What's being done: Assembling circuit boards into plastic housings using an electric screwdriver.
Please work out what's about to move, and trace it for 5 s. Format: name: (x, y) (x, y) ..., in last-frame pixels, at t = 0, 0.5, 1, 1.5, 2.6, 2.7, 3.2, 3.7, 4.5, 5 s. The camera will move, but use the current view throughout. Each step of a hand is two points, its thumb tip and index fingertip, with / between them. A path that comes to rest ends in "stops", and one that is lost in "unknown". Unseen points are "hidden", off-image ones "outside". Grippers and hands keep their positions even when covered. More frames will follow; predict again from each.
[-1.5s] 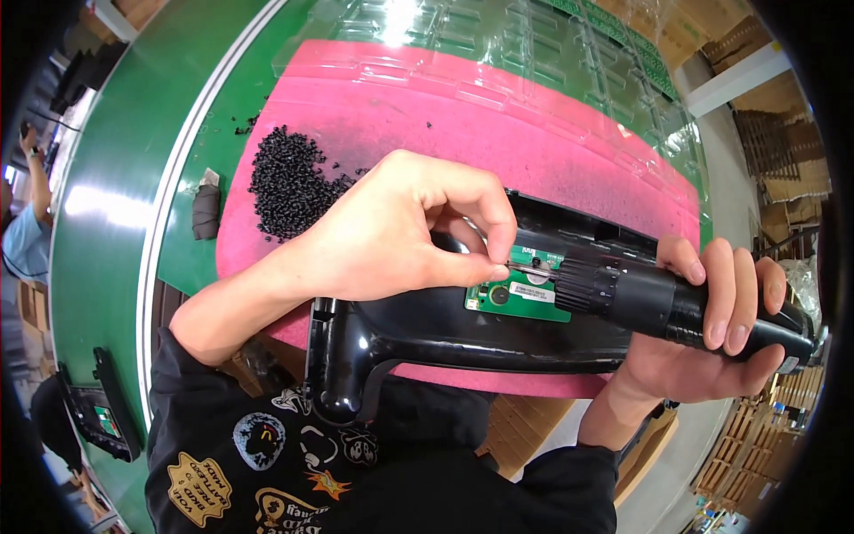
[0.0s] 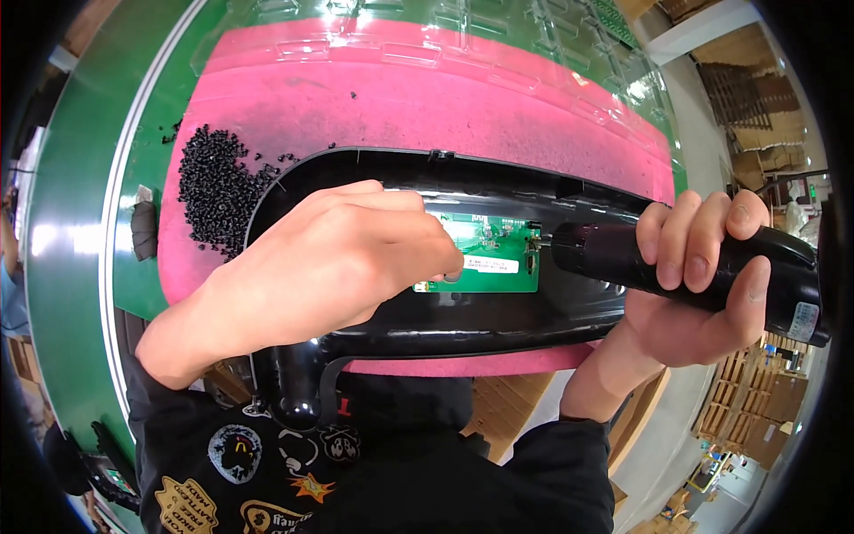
black electric screwdriver: (681, 264) (672, 239) (647, 304) (635, 337) (460, 488) (451, 505) (589, 451) (596, 385) (641, 200) (700, 407)
left hand: (416, 276)/(438, 265) (394, 267)/(415, 254) (444, 283)/(451, 262) (440, 285)/(448, 270) (433, 248)/(408, 245) (436, 249)/(405, 245) (447, 278)/(439, 258) (284, 146)/(285, 118) (271, 175)/(272, 164) (402, 235)/(400, 217)
right hand: (764, 272)/(741, 212) (714, 219)/(677, 162) (767, 332)/(758, 282) (741, 378)/(740, 318) (500, 524)/(558, 318) outside/(542, 340) (740, 507)/(774, 396) (692, 384)/(660, 254) (483, 240)/(514, 179) (733, 452)/(731, 363)

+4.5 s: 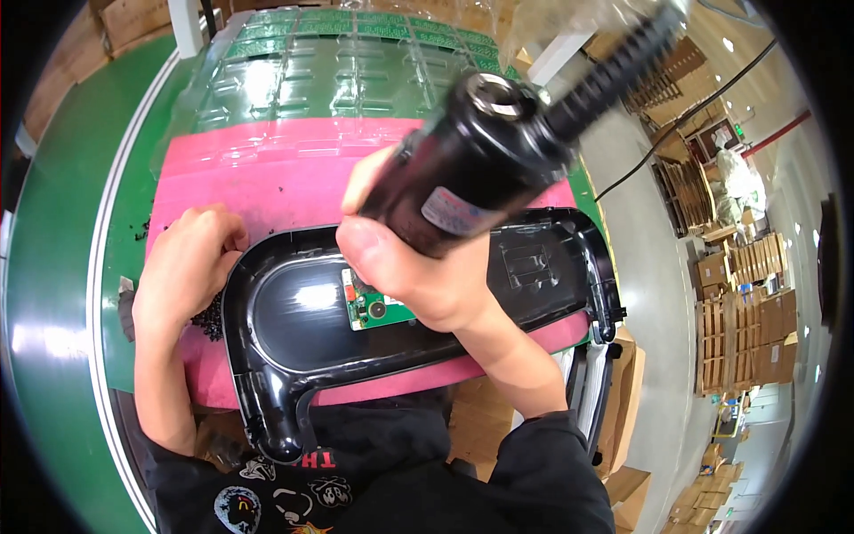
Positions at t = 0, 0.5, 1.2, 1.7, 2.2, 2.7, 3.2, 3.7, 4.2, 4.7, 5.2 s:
black electric screwdriver: (454, 180) (555, 287) (613, 285) (596, 264) (529, 254) (503, 159) (497, 164) stops
black plastic housing: (407, 300) (407, 300) (407, 300) (407, 300) (407, 300) (407, 300) (407, 300) (420, 282) outside (27, 354) (34, 329)
left hand: (231, 251)/(231, 242) (326, 271)/(321, 258) (363, 319)/(370, 258) (349, 335)/(374, 274) (359, 335)/(372, 282) (315, 256)/(312, 224) (314, 259)/(307, 242) (310, 264)/(299, 251) (63, 360)/(50, 330) (50, 387)/(48, 362) (43, 332)/(36, 334)
right hand: (341, 228)/(352, 193) (643, 313)/(584, 248) (661, 295)/(613, 235) (597, 262)/(552, 231) (492, 283)/(497, 241) (589, 175)/(579, 151) unknown

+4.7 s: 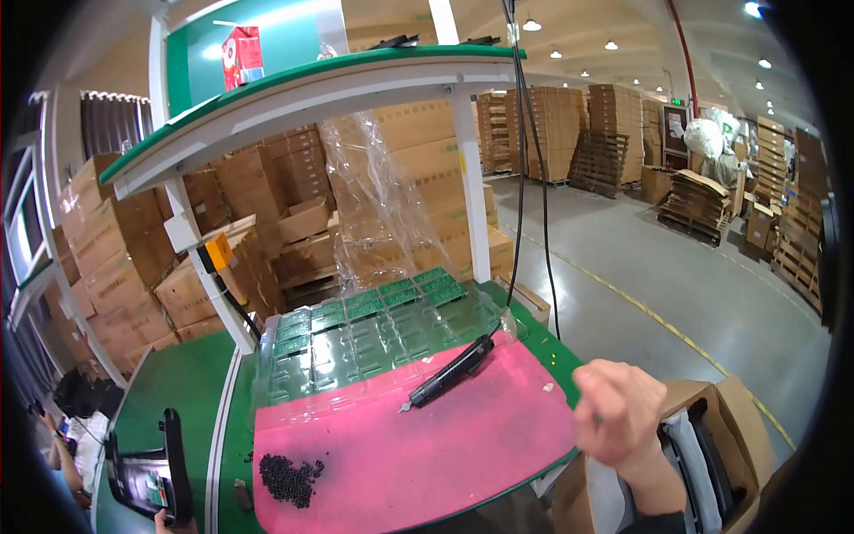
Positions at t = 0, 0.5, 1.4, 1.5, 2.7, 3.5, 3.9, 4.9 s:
black plastic housing: (147, 478) (144, 478) hidden hidden hidden hidden hidden outside
white foam sheet: (603, 497) (603, 497) (614, 502) (616, 503) (690, 497) (648, 520) hidden hidden
left hand: (160, 504)/(163, 494) (153, 483)/(143, 483) outside outside outside outside outside outside
right hand: (598, 395)/(591, 376) (631, 529)/(649, 514) outside outside outside outside unknown

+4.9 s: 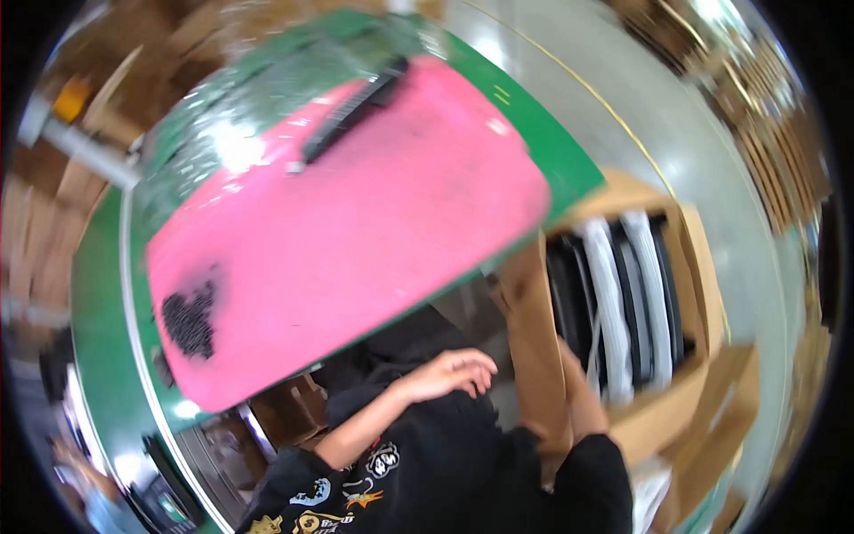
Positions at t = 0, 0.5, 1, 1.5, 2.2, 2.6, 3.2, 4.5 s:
black plastic housing: (566, 300) (577, 306) (640, 308) (469, 290) (286, 294) (285, 289) (301, 282) (301, 282)
green circuit board: hidden hidden hidden hidden (128, 183) (167, 153) (100, 203) (258, 287)
left hand: (483, 371)/(497, 372) (497, 361)/(511, 361) (523, 402)/(541, 377) (403, 393)/(359, 302) (271, 259)/(260, 252) (265, 255)/(250, 251) (163, 232)/(130, 221) (274, 336)/(268, 273)
right hand: (544, 329)/(550, 326) (532, 307)/(537, 302) (673, 343)/(671, 338) (597, 315)/(562, 234) (207, 180)/(186, 161) (188, 169)/(188, 145) (165, 202)/(145, 159) (363, 293)/(333, 237)

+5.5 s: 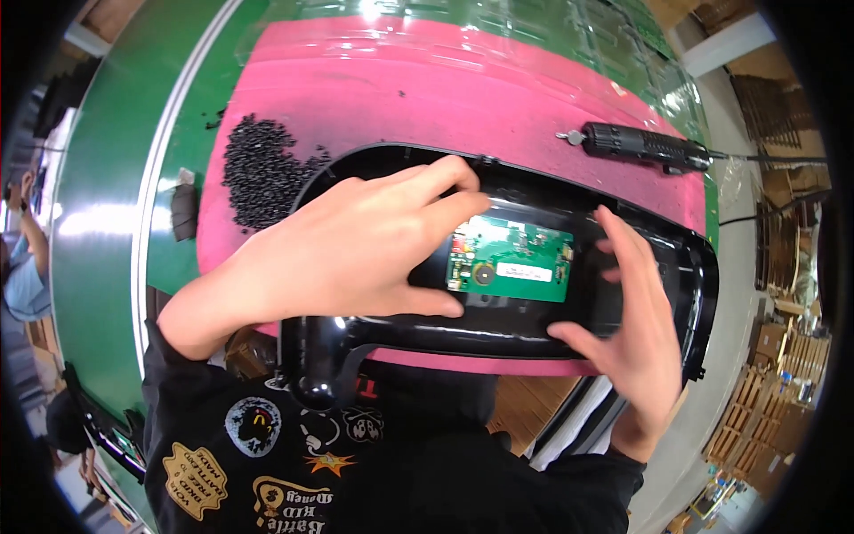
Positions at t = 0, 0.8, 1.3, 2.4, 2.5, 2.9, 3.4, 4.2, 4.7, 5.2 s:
black electric screwdriver: (643, 147) (643, 147) (652, 145) (699, 371) (695, 389) (686, 396) (694, 380) (679, 374) (668, 373) (665, 362)
left hand: (441, 279)/(481, 202) (318, 162)/(332, 135) (333, 150)/(335, 141) (496, 280)/(513, 247) (503, 306)/(509, 280) (491, 320)/(517, 290) (476, 215)/(492, 208) (491, 263)/(504, 250) (481, 269)/(488, 253) (480, 278)/(491, 251)
right hand: (565, 327)/(594, 233) (448, 460)/(452, 397) (686, 136)/(693, 132) unknown

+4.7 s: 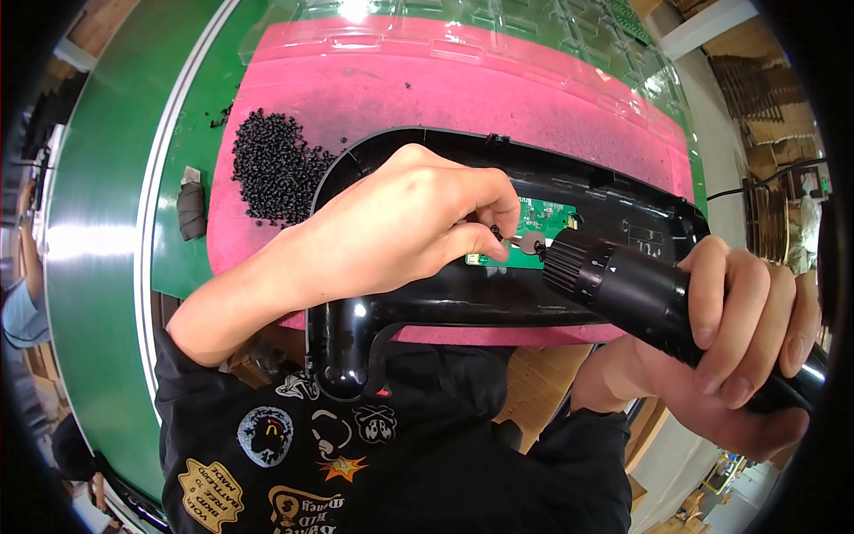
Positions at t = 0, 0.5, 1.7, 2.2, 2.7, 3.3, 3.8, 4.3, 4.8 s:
black electric screwdriver: (674, 310) (670, 304) (698, 229) (684, 212) (698, 248) (662, 224) (641, 214) (602, 183) (626, 191)
left hand: (492, 243)/(498, 227) (491, 252)/(500, 225) (485, 271)/(486, 237) (483, 257)/(485, 227) (502, 251)/(504, 223) (480, 173)/(486, 165) (486, 171)/(477, 163) (482, 189)/(467, 178) (475, 189)/(466, 186)

